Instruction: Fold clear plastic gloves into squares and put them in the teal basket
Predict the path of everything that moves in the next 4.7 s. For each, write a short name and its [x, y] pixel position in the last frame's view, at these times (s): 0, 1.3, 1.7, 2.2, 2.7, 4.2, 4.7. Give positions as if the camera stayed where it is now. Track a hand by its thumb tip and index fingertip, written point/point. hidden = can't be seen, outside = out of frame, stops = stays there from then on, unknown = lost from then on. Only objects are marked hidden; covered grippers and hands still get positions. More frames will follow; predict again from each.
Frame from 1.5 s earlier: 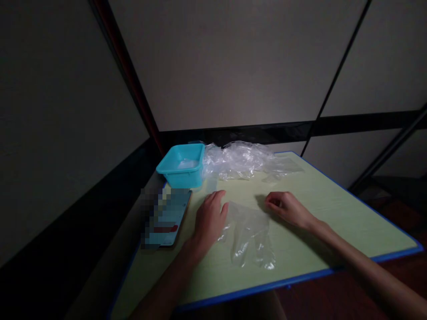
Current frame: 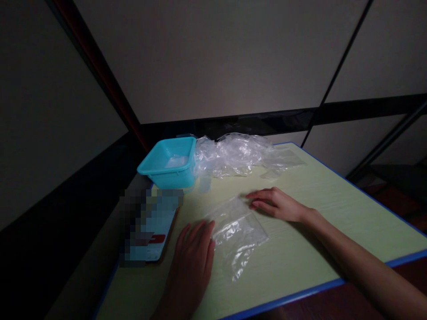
left hand: [209, 241]/[216, 226] [207, 240]/[211, 225] [208, 239]/[211, 225] [208, 240]/[211, 225] [209, 239]/[210, 222] [229, 251]/[212, 214] [205, 253]/[216, 238]
right hand: [254, 205]/[242, 199] [266, 243]/[241, 194] [260, 243]/[238, 194] [260, 241]/[238, 192] [251, 235]/[236, 194] [245, 245]/[231, 203] [267, 231]/[254, 218]

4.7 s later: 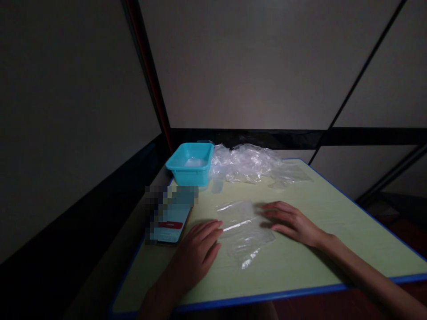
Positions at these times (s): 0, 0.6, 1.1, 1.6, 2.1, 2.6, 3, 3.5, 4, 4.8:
left hand: [217, 241]/[227, 231] [218, 245]/[229, 237] [219, 245]/[229, 239] [220, 245]/[228, 240] [219, 245]/[228, 239] [218, 242]/[227, 236] stops
right hand: [272, 231]/[261, 219] [290, 245]/[287, 253] [285, 242]/[284, 247] [279, 226]/[277, 228] [265, 206]/[268, 209] [249, 196]/[254, 200] [253, 200]/[257, 203] [280, 240]/[277, 239] [277, 239]/[275, 240] [275, 234]/[276, 242]

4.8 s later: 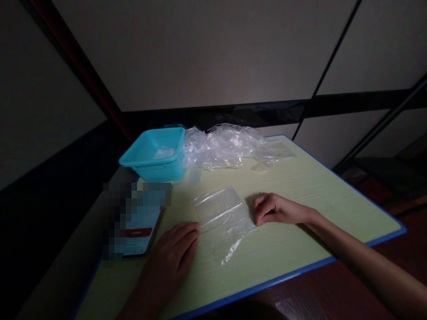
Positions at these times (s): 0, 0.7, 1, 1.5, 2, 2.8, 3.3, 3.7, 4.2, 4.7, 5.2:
clear plastic glove: [225, 221] [226, 220] [224, 220] [220, 210] [221, 210] [221, 211] [222, 211] [222, 211] [229, 218] [230, 227] [228, 223]
left hand: [196, 242]/[203, 234] [195, 242]/[203, 234] [198, 243]/[208, 233] [246, 232]/[252, 226] [240, 230]/[249, 229] [241, 231]/[250, 233] [240, 233]/[250, 233] [240, 234]/[251, 234] [252, 253]/[257, 237] [196, 243]/[206, 226] [196, 240]/[203, 216]
right hand: [257, 225]/[259, 231] [256, 221]/[258, 228] [256, 219]/[259, 225] [257, 218]/[261, 222] [260, 230]/[258, 224] [258, 223]/[260, 226] [260, 229]/[257, 229] [258, 224]/[248, 217] stops

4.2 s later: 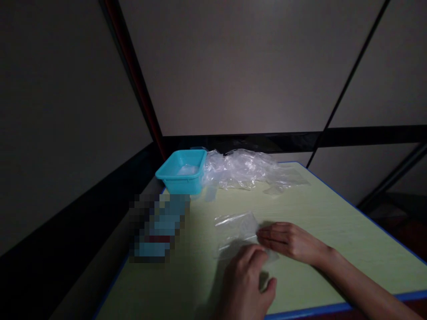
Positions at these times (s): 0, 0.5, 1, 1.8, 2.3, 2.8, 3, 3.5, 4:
clear plastic glove: [240, 237] [241, 246] [239, 241] [234, 226] [235, 227] [235, 227] [236, 227] [234, 227] [223, 222]
left hand: [262, 279]/[268, 261] [208, 256]/[218, 241] [208, 253]/[217, 230] [210, 244]/[211, 223] [217, 240]/[211, 215] [216, 239]/[210, 213] [217, 239]/[211, 213] [216, 238]/[210, 214] [256, 237]/[245, 213]
right hand: [268, 249]/[257, 242] [269, 246]/[256, 243] [269, 242]/[258, 240] [257, 219]/[251, 209] [258, 220]/[252, 209] [260, 223]/[251, 211] [259, 224]/[247, 213] [244, 245]/[241, 214] [248, 240]/[241, 215]

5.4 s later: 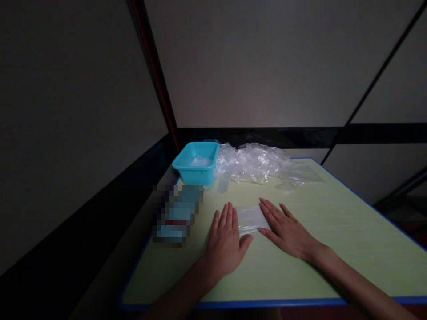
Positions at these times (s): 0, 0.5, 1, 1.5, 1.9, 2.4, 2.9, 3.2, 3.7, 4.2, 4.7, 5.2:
clear plastic glove: [249, 220] [250, 219] [252, 218] [249, 220] [243, 212] stops
left hand: [252, 236]/[236, 210] [249, 236]/[236, 209] [233, 230]/[233, 205] [231, 222]/[233, 202] [264, 250]/[269, 221] [267, 257]/[272, 226] [269, 259]/[271, 226] [271, 261]/[272, 227] [271, 263]/[275, 231] [267, 283]/[275, 239] [260, 257]/[264, 222] [261, 259]/[264, 224]
right hand: [261, 231]/[258, 205] [267, 221]/[262, 204] [272, 204]/[266, 209] [280, 219]/[273, 220] [283, 234]/[269, 226] [281, 234]/[268, 225] [282, 234]/[268, 226] [282, 233]/[269, 225] [281, 234]/[268, 226] [281, 235]/[268, 226] [283, 249]/[264, 229] [281, 252]/[262, 235]

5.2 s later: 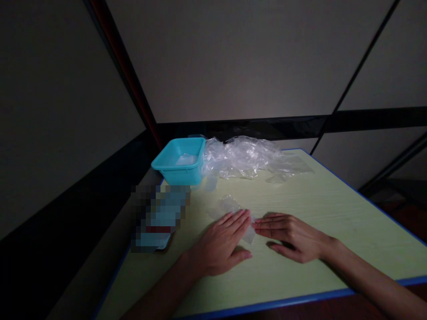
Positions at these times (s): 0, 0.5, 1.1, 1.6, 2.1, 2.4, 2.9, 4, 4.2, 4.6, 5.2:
clear plastic glove: [232, 210] [239, 220] [239, 219] [240, 221] [238, 223] [234, 226] [234, 226] [246, 211] stops
left hand: [252, 259]/[254, 221] [239, 240]/[240, 210] [232, 228]/[230, 203] [229, 226]/[231, 200] [225, 248]/[231, 224] [222, 246]/[228, 231] [227, 254]/[229, 225] [237, 238]/[247, 220] [237, 238]/[248, 221] [237, 238]/[247, 221] [239, 242]/[245, 216]
right hand: [272, 250]/[251, 234] [272, 251]/[251, 232] [274, 243]/[255, 228] [272, 230]/[258, 225] [273, 245]/[260, 244] [267, 246]/[259, 244] [259, 226]/[251, 224] [264, 231]/[264, 231] [264, 228]/[265, 232] [264, 230]/[263, 233] [264, 225]/[257, 226]

